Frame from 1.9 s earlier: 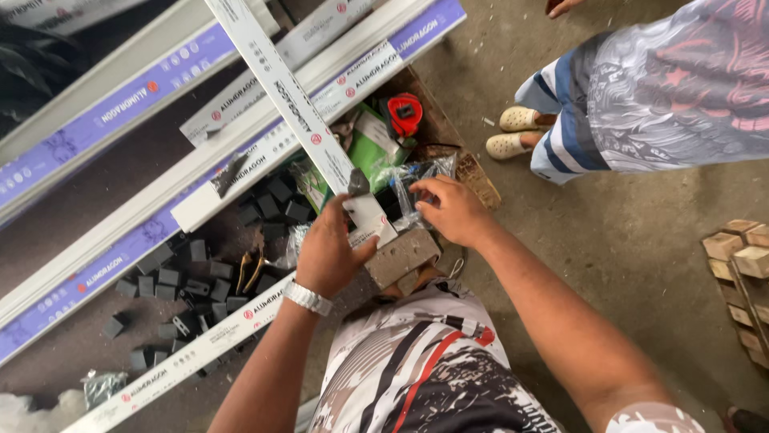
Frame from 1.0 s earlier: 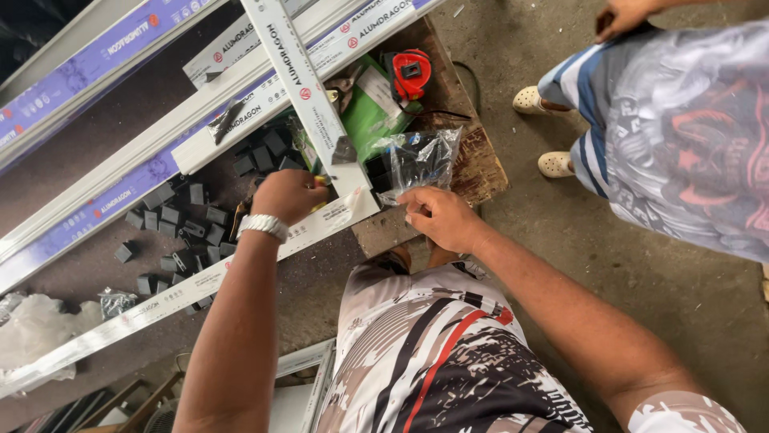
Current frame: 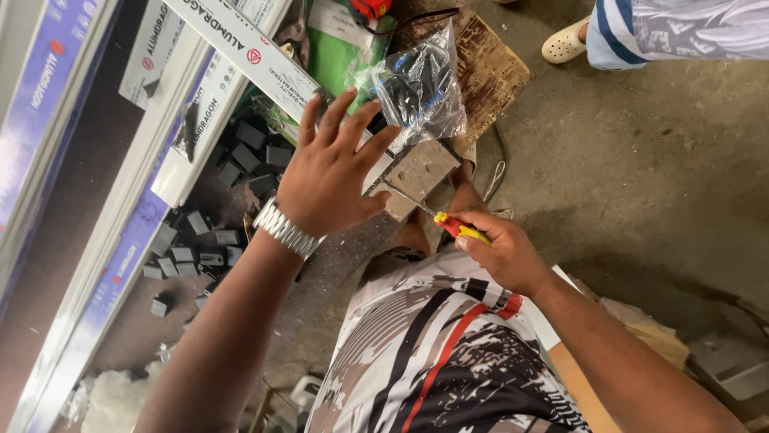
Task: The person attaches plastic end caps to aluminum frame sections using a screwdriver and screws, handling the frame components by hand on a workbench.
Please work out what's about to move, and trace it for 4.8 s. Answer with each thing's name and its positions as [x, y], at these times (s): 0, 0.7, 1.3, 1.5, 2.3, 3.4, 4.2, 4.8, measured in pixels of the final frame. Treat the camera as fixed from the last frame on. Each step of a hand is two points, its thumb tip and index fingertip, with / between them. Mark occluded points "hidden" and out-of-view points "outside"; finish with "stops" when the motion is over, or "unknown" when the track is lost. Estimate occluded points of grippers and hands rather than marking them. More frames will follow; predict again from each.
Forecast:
red and yellow screwdriver: [447, 221] [425, 209] [407, 199] [402, 195] [404, 225] [428, 233] [453, 226] [424, 238]
short white aluminum frame section: [258, 60] [216, 33] [175, 5] [178, 4] [154, 11] [169, 16] [216, 20] [155, 13]
long white aluminum frame section: [270, 267] [253, 293] [236, 303] [233, 316] [235, 334] [250, 372] [284, 335] [268, 345]
left hand: [385, 197]/[394, 126] [355, 176]/[348, 129] [338, 167]/[342, 115] [345, 177]/[347, 121] [367, 158]/[333, 144] [396, 188]/[357, 174] [415, 199]/[383, 169] [407, 169]/[362, 161]
right hand: [461, 242]/[450, 222] [441, 230]/[428, 209] [427, 210]/[404, 196] [426, 205]/[403, 196] [426, 228]/[395, 220] [447, 258]/[437, 232] [459, 242]/[457, 216] [447, 244]/[418, 237]

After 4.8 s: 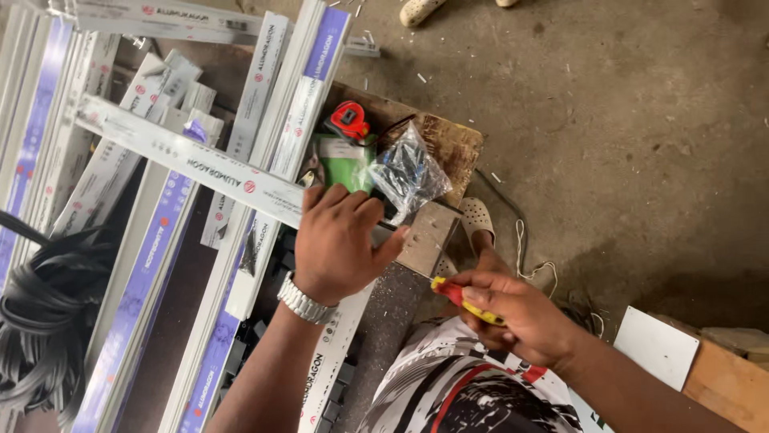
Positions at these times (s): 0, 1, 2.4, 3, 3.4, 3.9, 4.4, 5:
red and yellow screwdriver: [447, 287] [457, 281] [439, 261] [451, 265] [451, 262] [447, 267] [455, 267] [443, 268]
short white aluminum frame section: [231, 178] [259, 184] [241, 180] [248, 189] [247, 186] [248, 183] [245, 187] [227, 186]
long white aluminum frame section: [317, 391] [338, 389] [327, 369] [334, 381] [330, 380] [330, 377] [334, 374] [322, 374]
left hand: [405, 229]/[370, 232] [403, 211]/[388, 225] [398, 220]/[371, 221] [409, 225]/[381, 228] [407, 225]/[382, 227] [408, 232]/[383, 228] [408, 236]/[380, 233] [398, 226]/[372, 225]
right hand: [467, 287]/[443, 288] [465, 300]/[454, 268] [455, 268]/[441, 250] [458, 284]/[453, 268] [461, 275]/[457, 252] [450, 277]/[440, 251] [469, 282]/[459, 265] [471, 280]/[449, 251]

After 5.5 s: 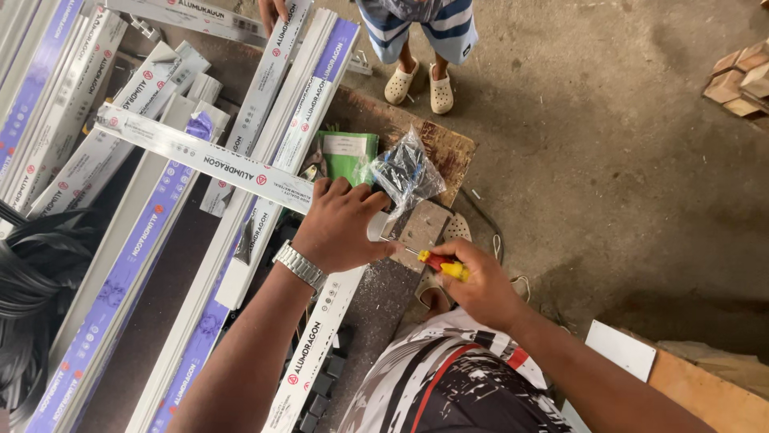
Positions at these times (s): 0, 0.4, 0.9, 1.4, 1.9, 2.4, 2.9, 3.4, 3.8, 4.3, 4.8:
red and yellow screwdriver: [433, 260] [425, 247] [427, 250] [423, 252] [413, 241] [411, 240] [450, 299] [477, 314] [495, 312] [518, 331] [507, 318]
short white aluminum frame section: [244, 172] [251, 168] [250, 174] [252, 170] [254, 168] [238, 162] [202, 194] [229, 206] [254, 218] stops
long white aluminum frame section: [303, 373] [301, 361] [301, 372] [300, 364] [300, 354] [300, 342] outside outside outside outside outside
left hand: [391, 252]/[381, 206] [387, 236]/[387, 233] [387, 239]/[386, 236] [381, 241]/[390, 228] [376, 233]/[370, 178] [370, 232]/[355, 191] [376, 276]/[378, 220] [401, 249]/[391, 236] [417, 257]/[410, 248] [413, 263]/[409, 252] [390, 250]/[423, 236]
right hand: [439, 277]/[434, 253] [435, 256]/[428, 243] [440, 269]/[440, 250] [438, 269]/[432, 244] [426, 247]/[414, 242] [430, 241]/[418, 240] [480, 316]/[470, 290] [546, 337]/[507, 328] [537, 342]/[526, 317] [588, 352]/[555, 334] [569, 335]/[539, 323]

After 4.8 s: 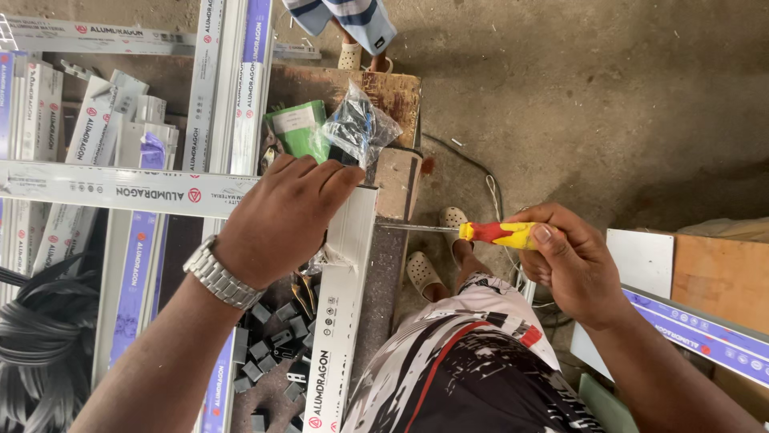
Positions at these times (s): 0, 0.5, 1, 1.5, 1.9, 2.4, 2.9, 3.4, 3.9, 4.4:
red and yellow screwdriver: [478, 232] [487, 227] [479, 233] [463, 233] [462, 232] [454, 234] [449, 230] [443, 219] [436, 220] [427, 227]
short white aluminum frame section: [168, 192] [184, 169] [185, 170] [174, 174] [168, 183] [171, 185] [171, 185] [162, 192] [157, 203] [136, 200]
long white aluminum frame section: [326, 397] [330, 389] [332, 390] [321, 402] [317, 409] [318, 405] [324, 398] [330, 394] [326, 403] [326, 333]
left hand: [333, 195]/[360, 170] [331, 198]/[364, 175] [332, 197]/[366, 176] [340, 190]/[361, 175] [337, 195]/[363, 176] [334, 198]/[362, 178] [324, 191]/[353, 178] [323, 194]/[349, 177] [315, 198]/[347, 174] [308, 202]/[337, 181]
right hand: [542, 228]/[512, 227] [557, 226]/[525, 223] [545, 232]/[513, 230] [528, 232]/[493, 236] [518, 233]/[487, 232] [507, 242]/[469, 217] [495, 228]/[464, 227] [469, 238]/[446, 213] [465, 237]/[448, 216] [448, 238]/[428, 216]

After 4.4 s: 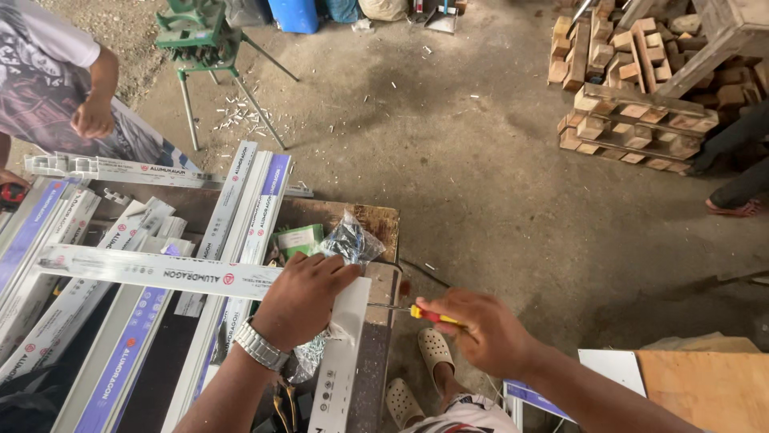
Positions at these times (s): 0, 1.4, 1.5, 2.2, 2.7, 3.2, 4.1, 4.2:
red and yellow screwdriver: [424, 314] [448, 319] stops
short white aluminum frame section: [204, 275] [232, 267] [232, 264] [234, 251] [238, 245] stops
long white aluminum frame section: [329, 411] outside outside outside stops
left hand: [329, 290]/[355, 275] [353, 285]/[373, 270] [352, 285]/[370, 273] [352, 280]/[370, 271] [354, 279]/[373, 269] [354, 281]/[374, 269] stops
right hand: [441, 324]/[425, 305] [478, 319]/[462, 311] [463, 324]/[449, 315] [478, 331]/[468, 311] [484, 314]/[466, 318] [471, 338]/[468, 318] [495, 314]/[456, 303] [478, 323]/[450, 312]

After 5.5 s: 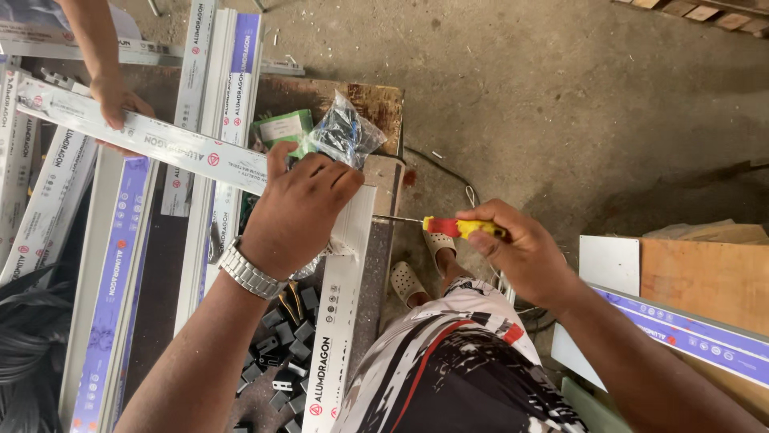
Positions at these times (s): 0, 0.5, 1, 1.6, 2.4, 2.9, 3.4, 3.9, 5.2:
red and yellow screwdriver: [441, 226] [441, 224] [447, 230] [449, 224] [494, 221] [411, 177] [399, 167] [388, 159] [376, 146]
short white aluminum frame section: [192, 152] [188, 151] [195, 150] [195, 151] [103, 107] hidden hidden hidden hidden
long white aluminum frame section: [326, 403] [326, 400] [330, 398] [331, 399] [329, 400] [343, 379] [355, 370] [339, 400] [360, 370]
left hand: [332, 189]/[356, 180] [330, 190]/[355, 175] [338, 192]/[365, 178] [341, 190]/[365, 175] [324, 201]/[355, 166] [353, 203]/[354, 204] [372, 202]/[375, 208] [365, 195]/[371, 195] [291, 238]/[241, 229]
right hand: [477, 242]/[466, 228] [469, 247]/[460, 220] [498, 213]/[456, 233] [487, 248]/[481, 224] [515, 228]/[495, 216] [397, 200]/[389, 180] [398, 195]/[393, 186] [387, 184]/[383, 176] [398, 147]/[373, 138]

